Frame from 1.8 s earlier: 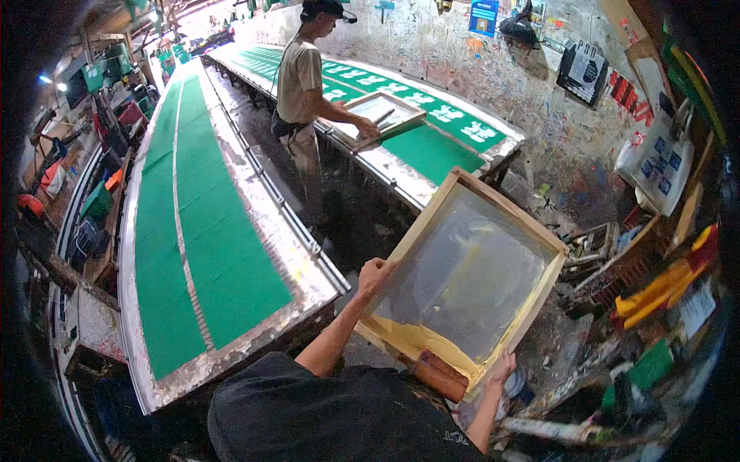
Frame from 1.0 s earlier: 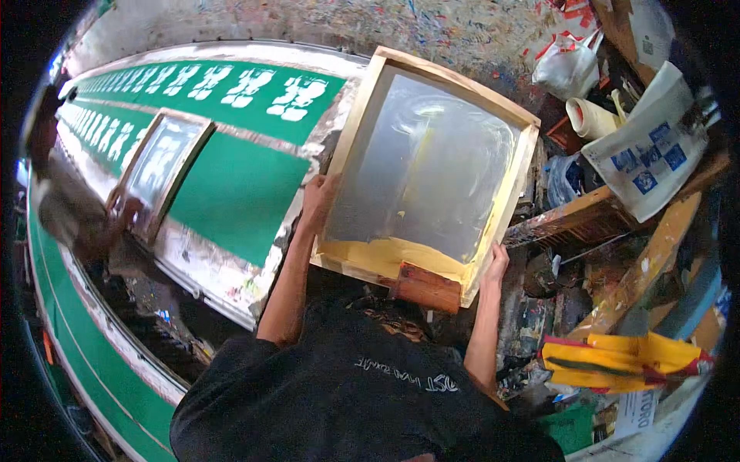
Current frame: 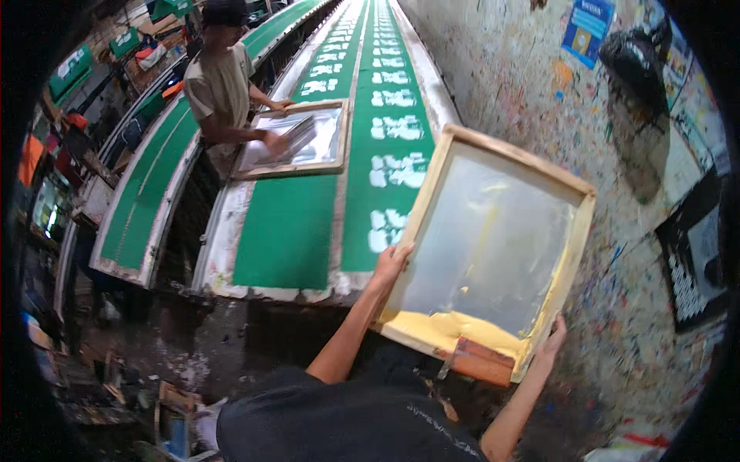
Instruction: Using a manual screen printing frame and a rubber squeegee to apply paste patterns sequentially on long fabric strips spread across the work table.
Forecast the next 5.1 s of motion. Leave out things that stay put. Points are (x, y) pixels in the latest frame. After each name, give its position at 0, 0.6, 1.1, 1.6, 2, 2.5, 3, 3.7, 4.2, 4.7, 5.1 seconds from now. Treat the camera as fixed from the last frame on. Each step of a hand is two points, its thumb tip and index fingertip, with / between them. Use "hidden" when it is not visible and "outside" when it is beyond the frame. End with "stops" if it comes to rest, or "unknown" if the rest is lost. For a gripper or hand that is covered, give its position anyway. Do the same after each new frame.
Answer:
wooden screen printing frame with yellow paste: (488, 252) (498, 202) (478, 193) (419, 201) (400, 206) (402, 215) (409, 219) (401, 230) (405, 228) (412, 227) (411, 228)
wooden-handled rubber squeegee: (481, 362) (534, 297) (550, 243) (501, 206) (477, 198) (470, 207) (468, 209) (463, 216) (469, 206) (458, 202) (456, 213)
left hand: (409, 243)/(404, 251) (434, 232)/(430, 237) (443, 254)/(443, 256) (413, 271)/(409, 273) (419, 280)/(413, 286) (424, 302)/(430, 307) (416, 313)/(411, 315) (408, 305)/(415, 311) (401, 291)/(397, 306) (397, 273)/(398, 295) (399, 276)/(398, 299)
right hand: (557, 309)/(547, 302) (573, 232)/(563, 232) (540, 177)/(534, 181) (461, 148)/(456, 154) (426, 154)/(426, 160) (414, 165)/(415, 172) (414, 165)/(415, 172) (409, 178)/(412, 184) (463, 195)/(442, 188) (456, 196)/(450, 197) (458, 207)/(452, 204)

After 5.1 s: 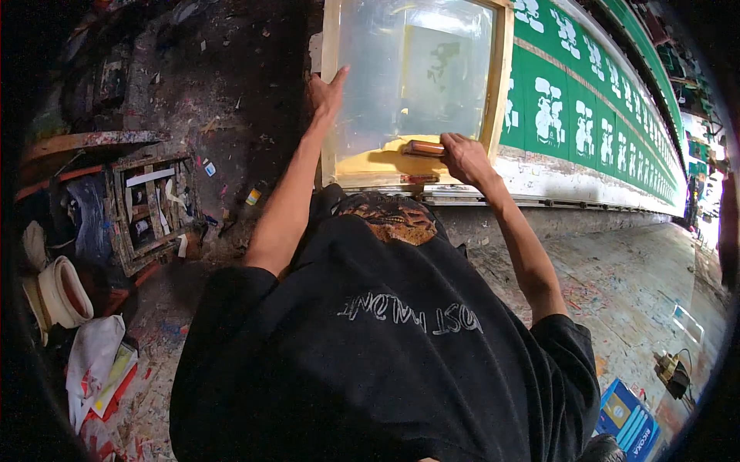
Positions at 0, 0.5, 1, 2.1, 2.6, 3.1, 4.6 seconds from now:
wooden-handled rubber squeegee: (435, 150) (434, 146) (407, 150) (371, 153) (365, 156) (367, 153) (435, 163)
right hand: (444, 155)/(448, 146) (443, 152)/(445, 141) (418, 153)/(415, 142) (382, 154)/(376, 142) (376, 155)/(367, 144) (381, 162)/(373, 142) (442, 164)/(434, 149)

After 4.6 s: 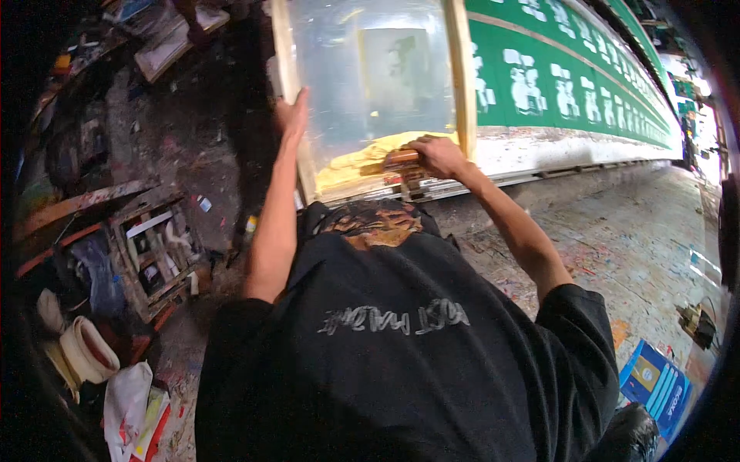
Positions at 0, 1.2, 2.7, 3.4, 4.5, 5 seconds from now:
wooden-handled rubber squeegee: (413, 158) (426, 135) (425, 157) (401, 149) (367, 158) (368, 159)
right hand: (420, 158)/(408, 144) (438, 145)/(438, 132) (433, 156)/(426, 148) (413, 154)/(410, 145) (382, 158)/(371, 148) (382, 158)/(376, 151)

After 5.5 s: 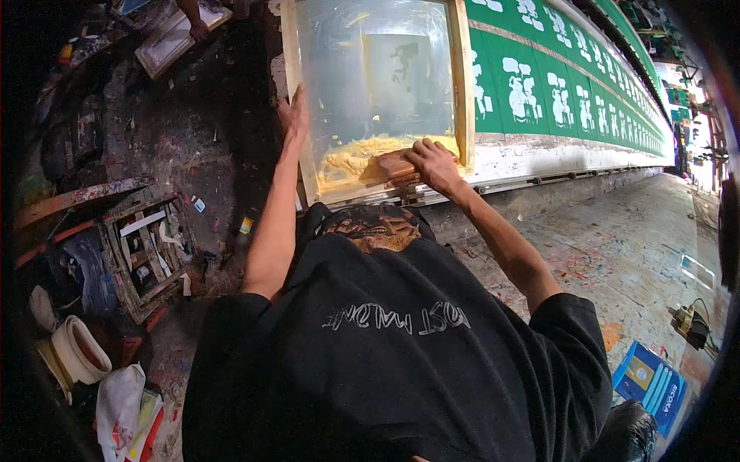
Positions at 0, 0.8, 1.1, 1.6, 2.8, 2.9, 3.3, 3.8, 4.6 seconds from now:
wooden-handled rubber squeegee: (405, 163) (423, 151) (404, 168) (398, 166) (424, 157) (426, 165) (419, 159) (393, 156) (388, 153)
left hand: (304, 83)/(292, 96) (303, 85)/(290, 97) (300, 87)/(288, 102) (303, 85)/(283, 99) (297, 89)/(285, 101) (302, 87)/(288, 99) (301, 86)/(286, 101) (287, 88)/(270, 95) (303, 87)/(299, 101)
right hand: (415, 166)/(408, 153) (433, 154)/(424, 146) (416, 170)/(409, 161) (413, 170)/(403, 159) (434, 157)/(425, 149) (435, 165)/(428, 156) (429, 159)/(423, 150) (396, 162)/(395, 152) (401, 152)/(401, 143)

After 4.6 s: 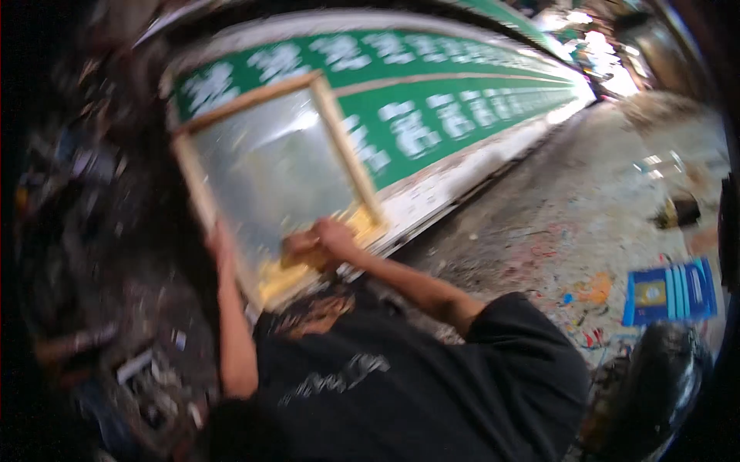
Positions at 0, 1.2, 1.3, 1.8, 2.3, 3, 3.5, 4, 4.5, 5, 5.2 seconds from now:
wooden-handled rubber squeegee: (309, 245) (294, 236) (279, 259) (318, 243) (304, 265) (309, 268) (306, 261) (325, 258) (334, 255) (337, 245) (335, 246)
left hand: (220, 216)/(223, 228) (216, 220)/(222, 227) (215, 219)/(222, 226) (216, 224)/(221, 231) (214, 222)/(217, 231) (214, 222)/(217, 233) (213, 221)/(217, 233) (214, 221)/(216, 234) (235, 213)/(236, 223) (222, 217)/(234, 232) (221, 219)/(230, 230)
right hand: (319, 239)/(315, 232) (307, 241)/(297, 232) (289, 260)/(278, 252) (330, 242)/(320, 234) (306, 270)/(300, 261) (309, 272)/(304, 263) (309, 264)/(305, 256) (327, 263)/(323, 255) (346, 257)/(335, 248) (347, 246)/(336, 241) (346, 246)/(334, 242)

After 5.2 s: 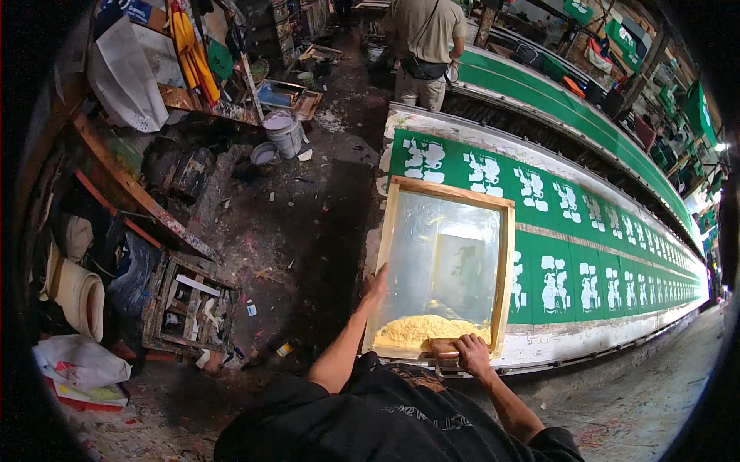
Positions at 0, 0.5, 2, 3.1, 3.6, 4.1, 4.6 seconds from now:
left hand: (386, 264)/(382, 277) (391, 265)/(389, 282) (462, 243)/(453, 255) outside outside (375, 274)/(376, 289) (374, 268)/(366, 275)

